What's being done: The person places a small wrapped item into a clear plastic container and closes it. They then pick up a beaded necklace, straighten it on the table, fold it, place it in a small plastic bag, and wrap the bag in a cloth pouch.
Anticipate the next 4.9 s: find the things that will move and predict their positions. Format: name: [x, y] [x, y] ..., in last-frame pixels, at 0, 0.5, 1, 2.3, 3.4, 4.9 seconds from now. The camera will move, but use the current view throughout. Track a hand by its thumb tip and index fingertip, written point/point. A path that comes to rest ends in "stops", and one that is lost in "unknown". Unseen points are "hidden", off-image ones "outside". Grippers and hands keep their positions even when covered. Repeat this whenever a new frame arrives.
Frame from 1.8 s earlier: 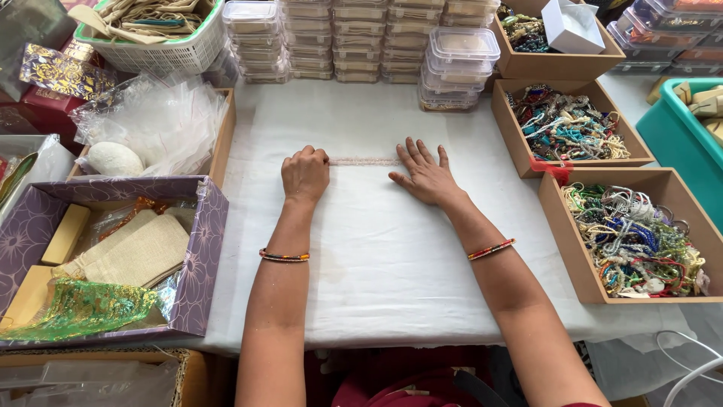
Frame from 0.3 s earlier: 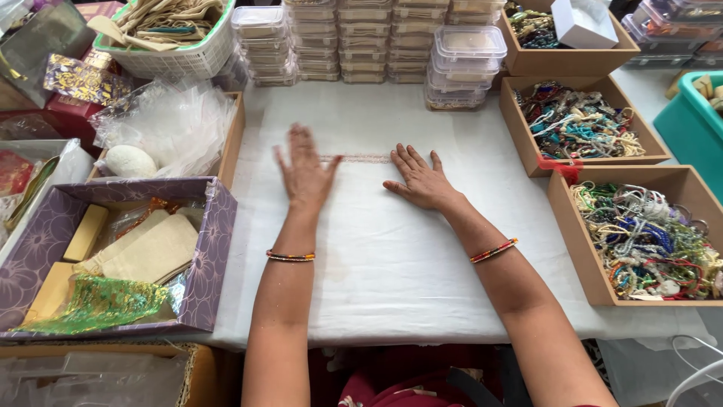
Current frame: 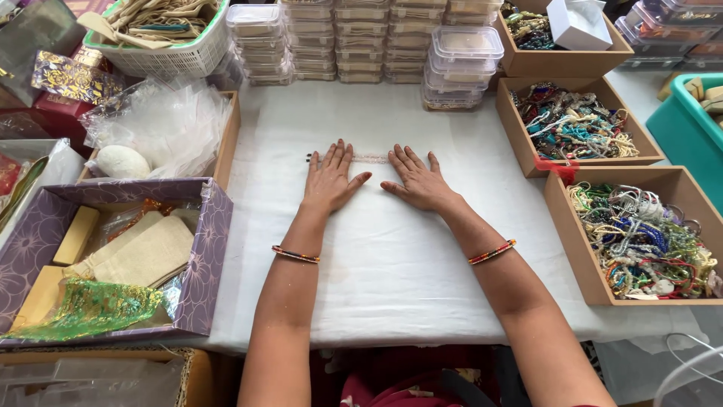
left hand: [371, 176]/[352, 145] [336, 158]/[300, 140] [363, 175]/[343, 143] [344, 164]/[306, 142] [330, 163]/[335, 164] [334, 168]/[331, 167]
right hand: [383, 185]/[391, 153] [384, 184]/[391, 154] [384, 185]/[393, 154] [383, 186]/[392, 155] [421, 160]/[420, 161] [399, 171]/[407, 146]

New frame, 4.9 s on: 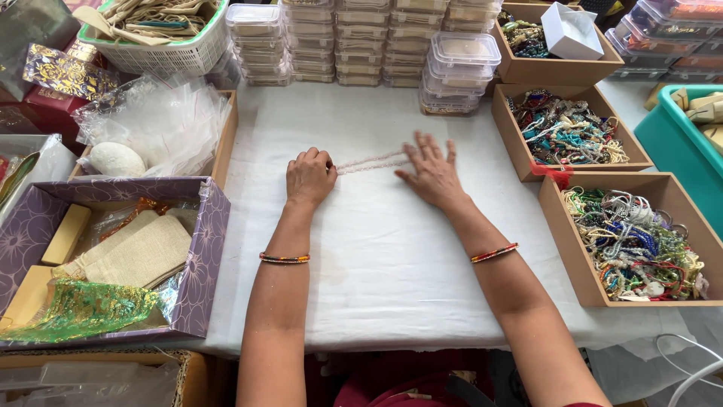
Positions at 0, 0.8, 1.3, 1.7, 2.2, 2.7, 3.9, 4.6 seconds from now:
right hand: [396, 171]/[403, 147] [378, 182]/[382, 149] [416, 155]/[423, 130] [385, 178]/[387, 153] [396, 166]/[406, 138] [404, 165]/[414, 146] [376, 189]/[380, 158] [369, 192]/[364, 169]

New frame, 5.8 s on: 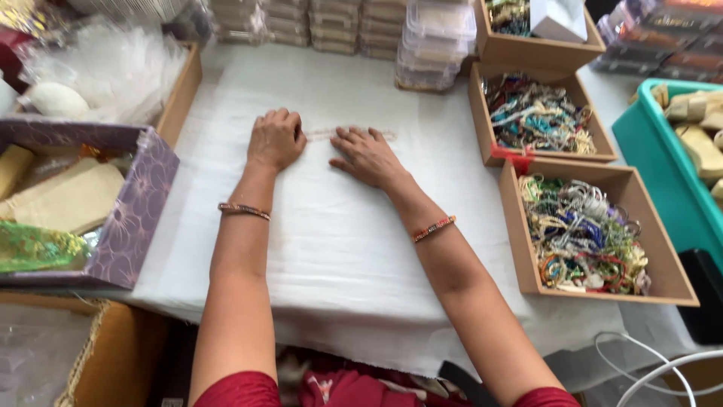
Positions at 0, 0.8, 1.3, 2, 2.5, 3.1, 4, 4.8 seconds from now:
pale pink beaded necklace: [334, 135] [341, 134] [340, 137] [349, 134] [361, 132] [351, 131] [368, 123] [344, 134]
left hand: [300, 131]/[296, 129] [314, 137]/[309, 133] [309, 133]/[306, 130] [312, 135]/[306, 128] [312, 137]/[312, 138] [269, 130]/[271, 129] [289, 126]/[283, 126] [307, 130]/[288, 109]
right hand: [329, 162]/[333, 138] [339, 161]/[347, 126] [328, 140]/[346, 109] [368, 140]/[374, 117] [392, 139]/[389, 142] [422, 144]/[421, 127] [434, 115]/[427, 110] [343, 156]/[359, 125]

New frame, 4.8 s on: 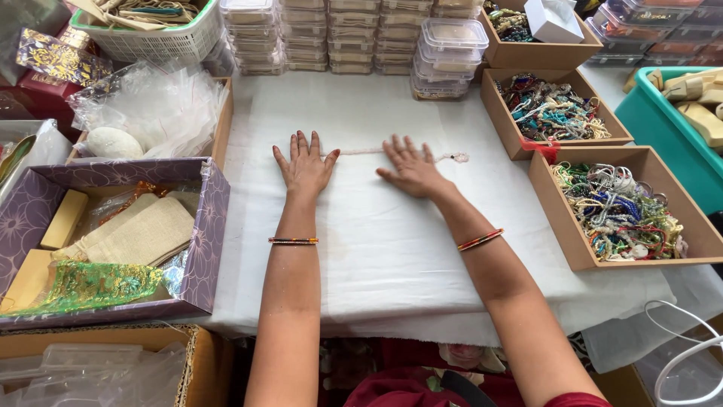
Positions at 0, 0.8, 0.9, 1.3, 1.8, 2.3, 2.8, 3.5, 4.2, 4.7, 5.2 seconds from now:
pale pink beaded necklace: [373, 150] [394, 153] [391, 154] [391, 152] [393, 156] [386, 156] [371, 153] [370, 156] [366, 153] [370, 150] [372, 155]
left hand: [337, 150]/[314, 133] [340, 140]/[325, 144] [364, 150]/[346, 143] [384, 186]/[394, 174] [363, 183]/[366, 181] [366, 171]/[359, 169] [336, 160]/[330, 160] [354, 164]/[352, 155] [345, 155]/[348, 146] [355, 162]/[357, 153] [356, 160]/[353, 148]
right hand: [376, 171]/[385, 141] [422, 132]/[416, 133] [417, 141]/[416, 137] [410, 153]/[412, 151] [427, 147]/[431, 149] [410, 144]/[419, 148] [403, 145]/[408, 148] [366, 176]/[368, 142] [382, 160]/[382, 146] [384, 163]/[384, 153] [382, 157]/[385, 134]

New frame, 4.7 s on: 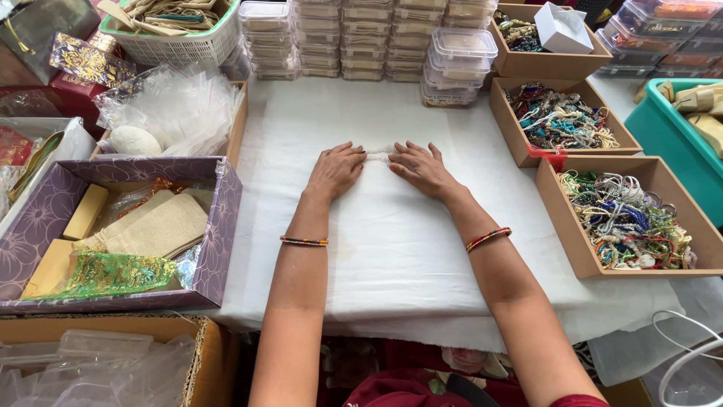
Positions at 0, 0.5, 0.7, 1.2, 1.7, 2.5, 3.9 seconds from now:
pale pink beaded necklace: [377, 155] [380, 160] [381, 159] [391, 162] [392, 161] [392, 167] [388, 153]
left hand: [363, 166]/[365, 157] [364, 164]/[361, 152] [358, 165]/[354, 164] [373, 156]/[375, 151] [375, 146]/[383, 157] [379, 150]/[386, 163] [376, 141]/[388, 156]
right hand: [391, 168]/[391, 158] [389, 161]/[393, 139] [387, 167]/[390, 143] [382, 168]/[385, 146] [396, 144]/[394, 142] [388, 152]/[389, 148] [399, 143]/[401, 142]

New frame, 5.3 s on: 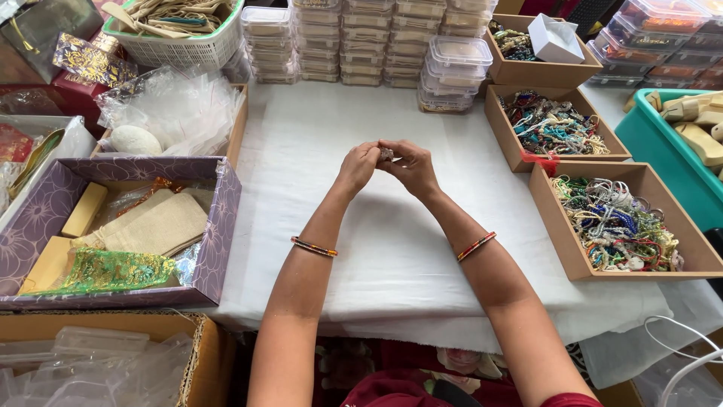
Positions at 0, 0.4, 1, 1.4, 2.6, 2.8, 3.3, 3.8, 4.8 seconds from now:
pale pink beaded necklace: [386, 154] [381, 164] [387, 157] [386, 160] [383, 166] [383, 168] [383, 170] [383, 168] [379, 165]
left hand: [373, 150]/[385, 156] [379, 153]/[379, 165] [382, 146]/[382, 146] [384, 152]/[384, 144] [219, 113]/[199, 93] [189, 106]/[195, 95] [211, 103]/[208, 90] [183, 122]/[192, 100] [346, 133]/[347, 135]
right hand: [378, 163]/[376, 142] [380, 161]/[380, 149] [387, 153]/[383, 155] [385, 156]/[383, 157] [389, 158]/[386, 156] [388, 160]/[386, 158] [387, 161]/[384, 159] stops

